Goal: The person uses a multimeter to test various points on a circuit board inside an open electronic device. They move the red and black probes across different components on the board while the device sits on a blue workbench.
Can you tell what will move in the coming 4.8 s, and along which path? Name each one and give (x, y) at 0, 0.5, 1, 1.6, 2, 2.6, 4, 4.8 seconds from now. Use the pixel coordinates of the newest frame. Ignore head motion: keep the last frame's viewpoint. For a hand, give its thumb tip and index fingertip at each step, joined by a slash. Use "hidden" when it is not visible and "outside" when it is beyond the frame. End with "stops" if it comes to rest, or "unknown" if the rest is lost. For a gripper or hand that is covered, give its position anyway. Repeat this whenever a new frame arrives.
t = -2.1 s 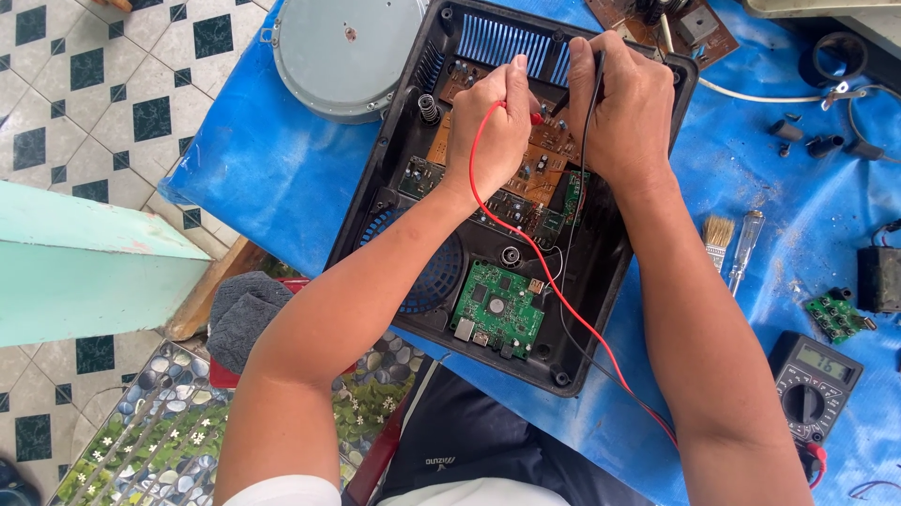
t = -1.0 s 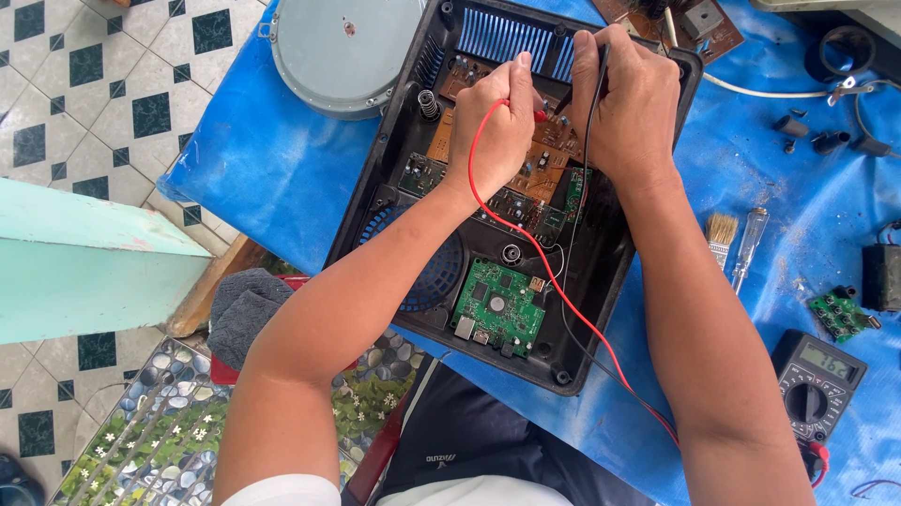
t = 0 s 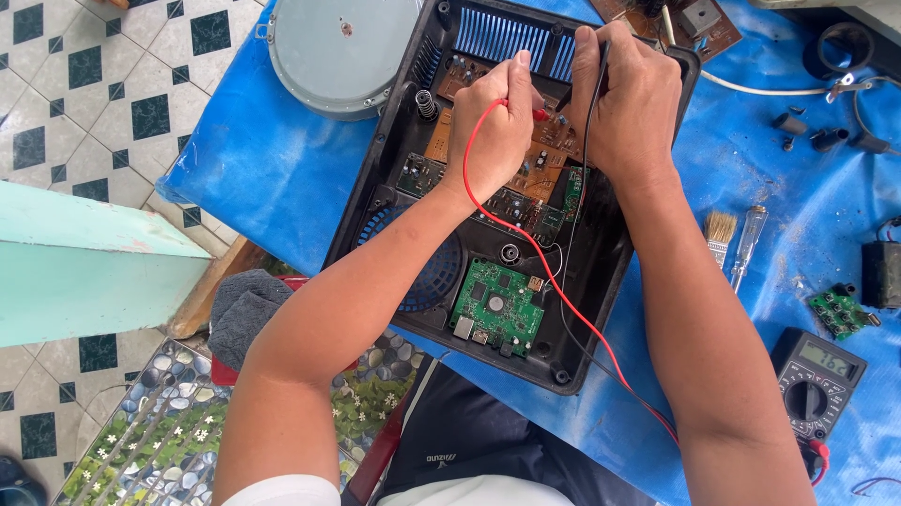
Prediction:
red multimeter probe: (538, 114) (539, 117) (537, 114) (538, 108) (536, 105) (520, 111) (568, 112) (572, 114)
black multimeter probe: (566, 98) (566, 101) (567, 96) (565, 93) (566, 93) (571, 91) (607, 92) (606, 93)
left hand: (524, 58)/(536, 109) (525, 62)/(539, 112) (523, 61)/(537, 110) (525, 60)/(536, 100) (522, 56)/(535, 99) (533, 65)/(539, 99) (556, 51)/(564, 109) (556, 50)/(566, 107)
right hand: (585, 33)/(598, 63) (581, 35)/(594, 68) (585, 30)/(592, 61) (582, 34)/(593, 62) (584, 33)/(597, 63) (594, 25)/(605, 62) (605, 45)/(615, 69) (603, 47)/(614, 71)

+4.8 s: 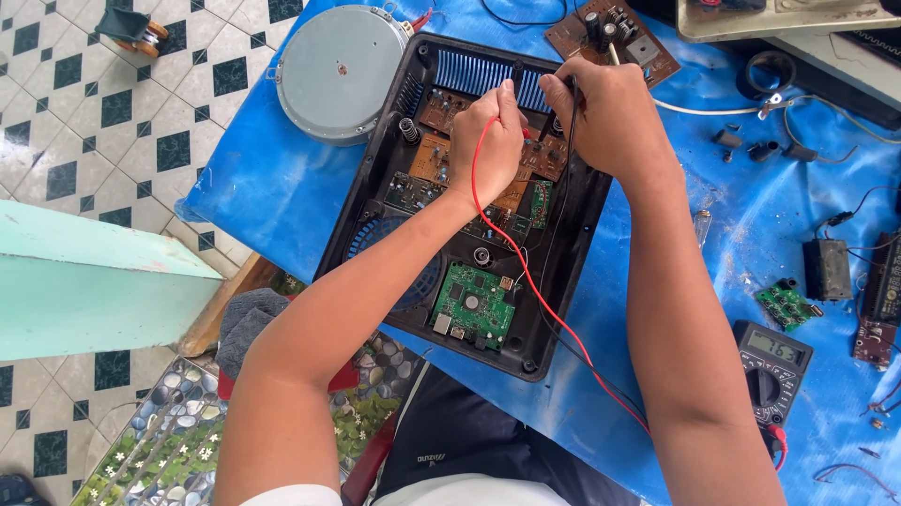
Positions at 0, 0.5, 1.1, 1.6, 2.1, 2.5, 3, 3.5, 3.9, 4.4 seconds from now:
red multimeter probe: (527, 134) (530, 134) (538, 139) (539, 140) (552, 143) (552, 143) (552, 145) stops
black multimeter probe: (552, 115) (552, 116) (561, 111) (564, 116) (575, 119) (574, 119) (576, 119) (576, 121) (576, 122) (575, 128)
left hand: (507, 82)/(523, 128) (513, 84)/(527, 131) (520, 88)/(534, 136) (521, 90)/(536, 136) (536, 94)/(550, 136) (538, 94)/(551, 134) (537, 97)/(550, 140) stops
right hand: (544, 78)/(558, 97) (544, 77)/(556, 93) (558, 72)/(569, 86) (558, 72)/(570, 88) (565, 73)/(580, 89) (564, 74)/(578, 89) (567, 74)/(581, 84) (567, 74)/(584, 93) (568, 76)/(584, 91) (566, 87)/(579, 104)

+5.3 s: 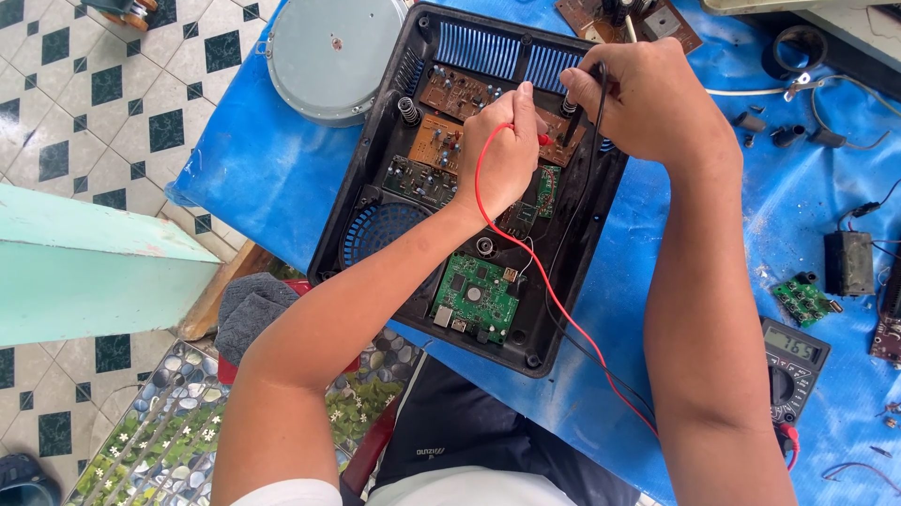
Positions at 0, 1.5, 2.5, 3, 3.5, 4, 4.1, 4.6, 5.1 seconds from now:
red multimeter probe: (542, 139) (524, 141) (519, 138) (517, 140) (512, 138) (510, 136) (508, 135) (501, 134) (500, 134)
black multimeter probe: (576, 118) (566, 110) (556, 112) (552, 114) (545, 115) (545, 113) (545, 113) (542, 109) (537, 116)
left hand: (526, 85)/(542, 136) (505, 88)/(526, 137) (497, 86)/(520, 137) (497, 89)/(519, 140) (492, 89)/(514, 139) (489, 89)/(512, 136) (486, 86)/(509, 135) (478, 86)/(504, 133) (477, 88)/(503, 134)
right hand: (566, 74)/(578, 90) (564, 66)/(574, 82) (551, 71)/(558, 84) (546, 73)/(554, 89) (539, 76)/(544, 89) (541, 72)/(545, 86) (541, 72)/(548, 87) (538, 66)/(550, 84) (532, 77)/(545, 99)

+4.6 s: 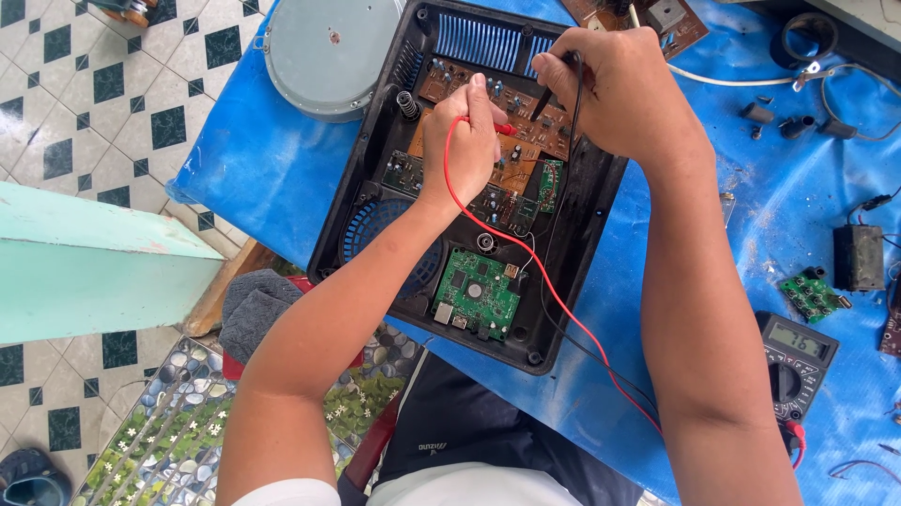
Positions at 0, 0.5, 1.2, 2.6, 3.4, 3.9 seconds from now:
red multimeter probe: (501, 128) (501, 128) (499, 127) (475, 175) (460, 169) (425, 195)
black multimeter probe: (543, 101) (538, 108) (572, 85) (561, 143) (554, 127) (511, 148)
left hand: (478, 79)/(505, 127) (476, 81)/(503, 127) (474, 79)/(502, 126) (450, 127)/(484, 177) (435, 125)/(467, 171) (400, 153)/(433, 198)
right hand: (539, 57)/(551, 76) (533, 68)/(546, 91) (570, 40)/(588, 58) (546, 105)/(548, 127) (546, 81)/(584, 112) (495, 120)/(511, 131)

